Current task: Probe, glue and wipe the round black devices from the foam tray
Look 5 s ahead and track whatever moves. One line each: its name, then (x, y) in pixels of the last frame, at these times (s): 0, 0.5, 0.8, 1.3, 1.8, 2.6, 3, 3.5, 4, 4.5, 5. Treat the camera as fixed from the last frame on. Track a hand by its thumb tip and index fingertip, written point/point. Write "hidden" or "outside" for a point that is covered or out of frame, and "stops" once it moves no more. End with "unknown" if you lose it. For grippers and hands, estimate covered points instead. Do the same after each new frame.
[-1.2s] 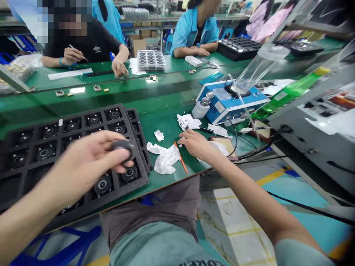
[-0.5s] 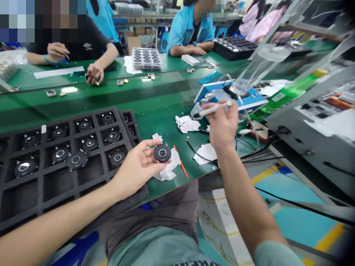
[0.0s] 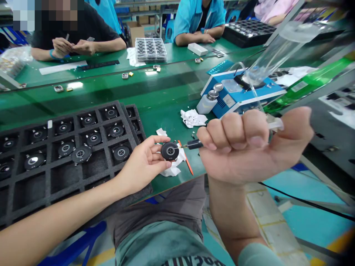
glue syringe: (232, 134) (223, 137) (221, 136) (217, 138) (216, 137) (217, 139) (218, 141) (219, 140) (221, 140) (222, 140) (224, 139)
right hand: outside/(253, 151) (291, 113)/(241, 151) (280, 114)/(241, 151) (285, 111)/(239, 151) (280, 112)/(238, 149) (263, 118)/(239, 150) (268, 122)/(242, 153) (279, 123)/(243, 151) (268, 116)/(244, 151) (260, 114)/(246, 152) (261, 115)/(247, 152)

